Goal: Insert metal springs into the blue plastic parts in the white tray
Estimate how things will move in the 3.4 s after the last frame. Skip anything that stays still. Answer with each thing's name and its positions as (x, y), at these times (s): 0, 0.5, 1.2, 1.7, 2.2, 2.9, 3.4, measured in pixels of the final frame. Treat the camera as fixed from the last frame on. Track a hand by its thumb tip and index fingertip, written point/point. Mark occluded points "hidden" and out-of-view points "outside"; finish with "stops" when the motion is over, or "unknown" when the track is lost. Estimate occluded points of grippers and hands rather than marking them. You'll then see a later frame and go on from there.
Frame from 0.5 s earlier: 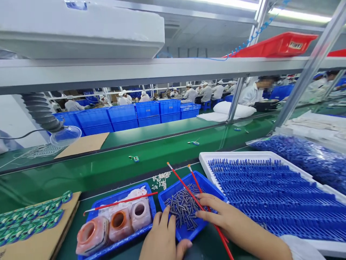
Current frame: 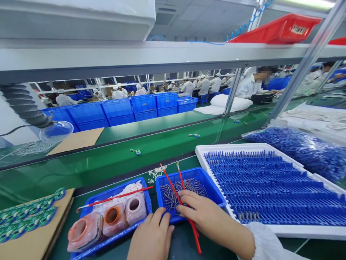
red brush with orange tip: (178, 198) (171, 211) stops
handful of metal springs: hidden hidden hidden hidden (186, 191) (194, 179) (189, 165)
left hand: (165, 222)/(169, 212) (173, 194)/(177, 192) (172, 200)/(178, 203) (171, 198)/(174, 196) (170, 196)/(174, 195) (174, 176)/(181, 175) (184, 153)/(192, 155)
right hand: (192, 211)/(177, 209) (180, 233)/(169, 215) (199, 222)/(175, 214) (201, 204)/(184, 186) (190, 201)/(185, 192) (191, 183)/(190, 184) (190, 167)/(187, 168)

